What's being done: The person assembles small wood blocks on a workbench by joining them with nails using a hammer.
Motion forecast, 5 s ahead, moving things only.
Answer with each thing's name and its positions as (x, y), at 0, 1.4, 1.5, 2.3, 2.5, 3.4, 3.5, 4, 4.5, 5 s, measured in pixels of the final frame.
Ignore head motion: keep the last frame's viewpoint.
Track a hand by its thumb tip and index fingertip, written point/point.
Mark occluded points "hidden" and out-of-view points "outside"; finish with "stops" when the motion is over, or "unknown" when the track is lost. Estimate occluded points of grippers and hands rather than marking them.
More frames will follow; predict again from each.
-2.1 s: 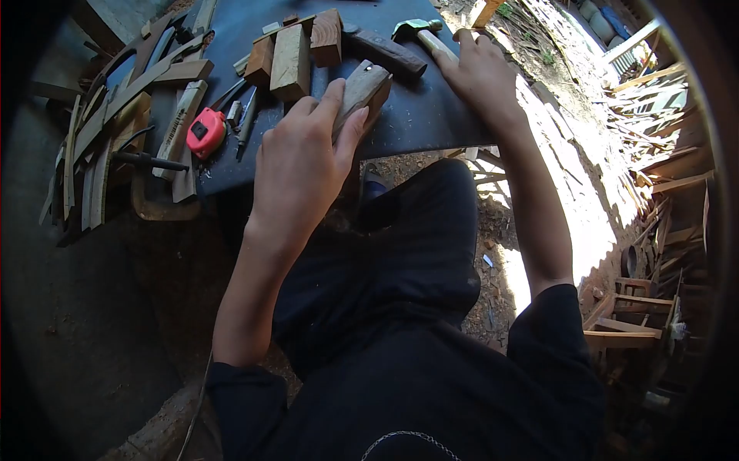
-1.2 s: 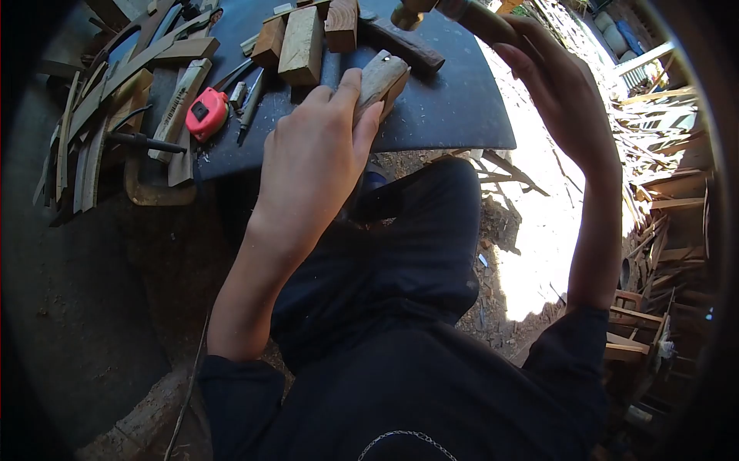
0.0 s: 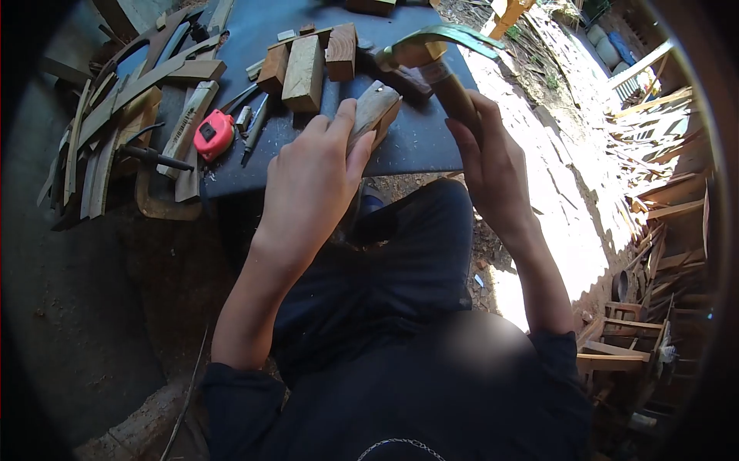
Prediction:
claw hammer with wooden handle: (453, 97) (481, 96) (433, 127) (486, 97) (430, 132) (432, 134) (457, 116) (446, 117) (487, 104) (506, 113)
right hand: (453, 126)/(464, 97) (444, 135)/(472, 104) (430, 151)/(451, 118) (454, 132)/(481, 104) (422, 165)/(441, 134) (424, 170)/(444, 139) (441, 156)/(466, 124) (430, 157)/(458, 121) (446, 154)/(480, 121) (462, 150)/(500, 114)

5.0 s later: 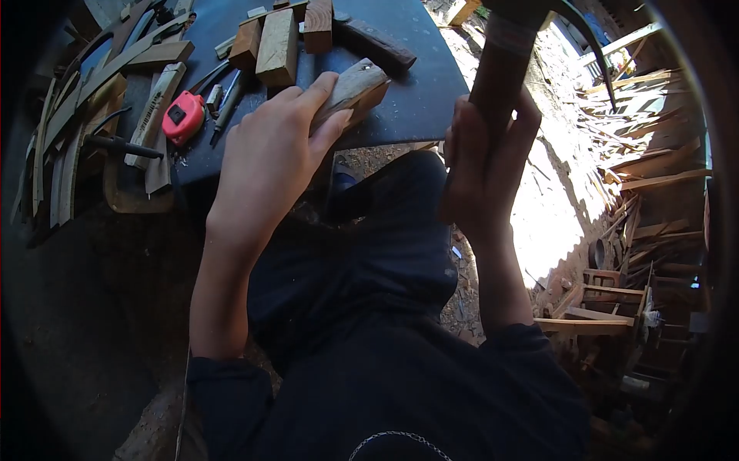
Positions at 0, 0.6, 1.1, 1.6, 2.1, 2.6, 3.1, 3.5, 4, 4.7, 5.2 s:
claw hammer with wooden handle: (500, 78) (526, 85) (528, 81) (495, 86) (487, 82) (496, 83) (460, 106) (473, 124) (458, 121) (463, 132) (439, 130)
U-shaped wood block assembly with two legs: (352, 97) (351, 96) (348, 95) (345, 94) (347, 94) (349, 95) (346, 92) (345, 95) (343, 96) (336, 114) (331, 124)
left hand: (343, 114)/(325, 78) (339, 115)/(322, 79) (335, 116)/(320, 77) (333, 115)/(317, 78) (335, 115)/(319, 78) (336, 117)/(321, 80) (344, 115)/(319, 65) (335, 125)/(334, 73) (330, 114)/(333, 68) (280, 77)/(346, 81) (315, 79)/(339, 91)
right hand: (456, 115)/(493, 80) (461, 115)/(496, 84) (460, 114)/(490, 84) (443, 113)/(472, 82) (437, 120)/(469, 84) (448, 120)/(474, 87) (454, 134)/(469, 109) (470, 139)/(481, 116) (465, 148)/(473, 118) (451, 152)/(448, 128) (431, 154)/(431, 137)

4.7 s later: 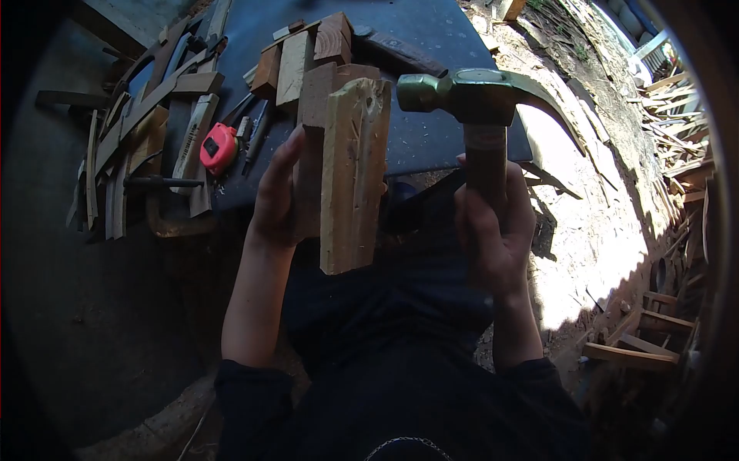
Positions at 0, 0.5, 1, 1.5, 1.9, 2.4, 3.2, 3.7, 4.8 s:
claw hammer with wooden handle: (486, 167) (463, 163) (476, 152) (422, 156) (368, 120) (353, 120) (363, 137) (367, 139) (382, 105)
U-shaped wood block assembly with two legs: (341, 156) (351, 157) (396, 136) (362, 169) (323, 161) (294, 127) (302, 126) stops
left hand: (274, 126)/(352, 115) (324, 113)/(360, 119) (350, 107)/(360, 116) (340, 109)/(336, 99) (350, 198)/(329, 113) (293, 147)/(267, 108) (304, 143)/(268, 130) stops
right hand: (469, 194)/(470, 162) (451, 192)/(457, 168) (459, 176)/(461, 157) (385, 191)/(411, 151) (357, 158)/(366, 117) (360, 159)/(368, 120) (378, 167)/(384, 122) (377, 164)/(384, 125) (376, 152)/(391, 103)

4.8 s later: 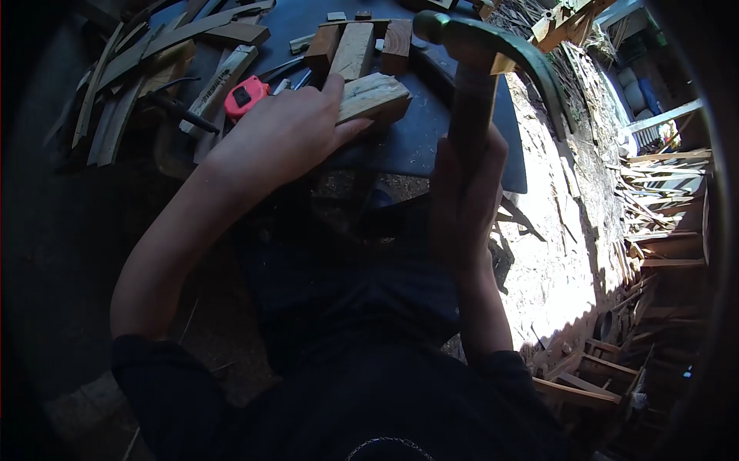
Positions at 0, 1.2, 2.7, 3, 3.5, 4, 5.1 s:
claw hammer with wooden handle: (471, 115) (431, 133) (522, 141) (501, 127) (507, 142) stops
U-shaped wood block assembly with two legs: (367, 106) (363, 104) (362, 111) (399, 69) (431, 101) (424, 91) (421, 85)
left hand: (364, 120)/(325, 99) (360, 118)/(322, 95) (361, 106)/(321, 98) (365, 67)/(361, 94) (423, 107)/(422, 85) (429, 101)/(416, 61) (413, 107)/(393, 50)
right hand: (440, 149)/(468, 116) (418, 160)/(436, 132) (518, 157)/(534, 143) (509, 143)/(524, 124) (447, 123)/(446, 98) (432, 113)/(435, 84) (421, 107)/(439, 75)

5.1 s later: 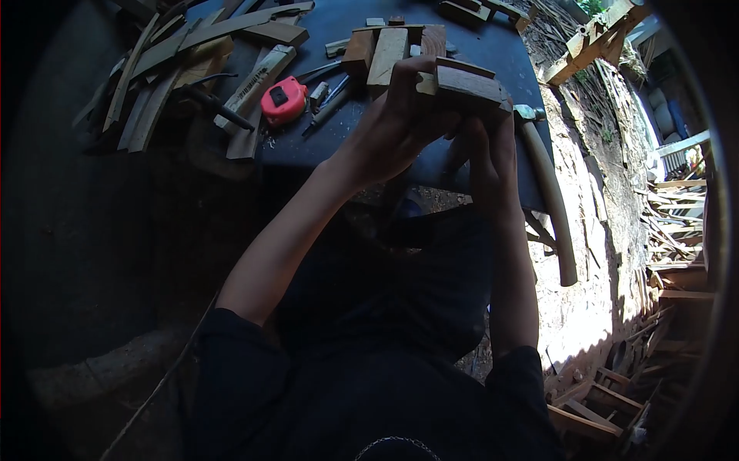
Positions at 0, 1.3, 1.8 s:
U-shaped wood block assembly with two legs: (460, 99) (451, 116) (451, 116)
left hand: (452, 121)/(434, 62) (264, 278)/(266, 277) (325, 333)/(333, 312)
right hand: (459, 122)/(477, 90) (491, 282)/(485, 292) (431, 325)/(421, 312)

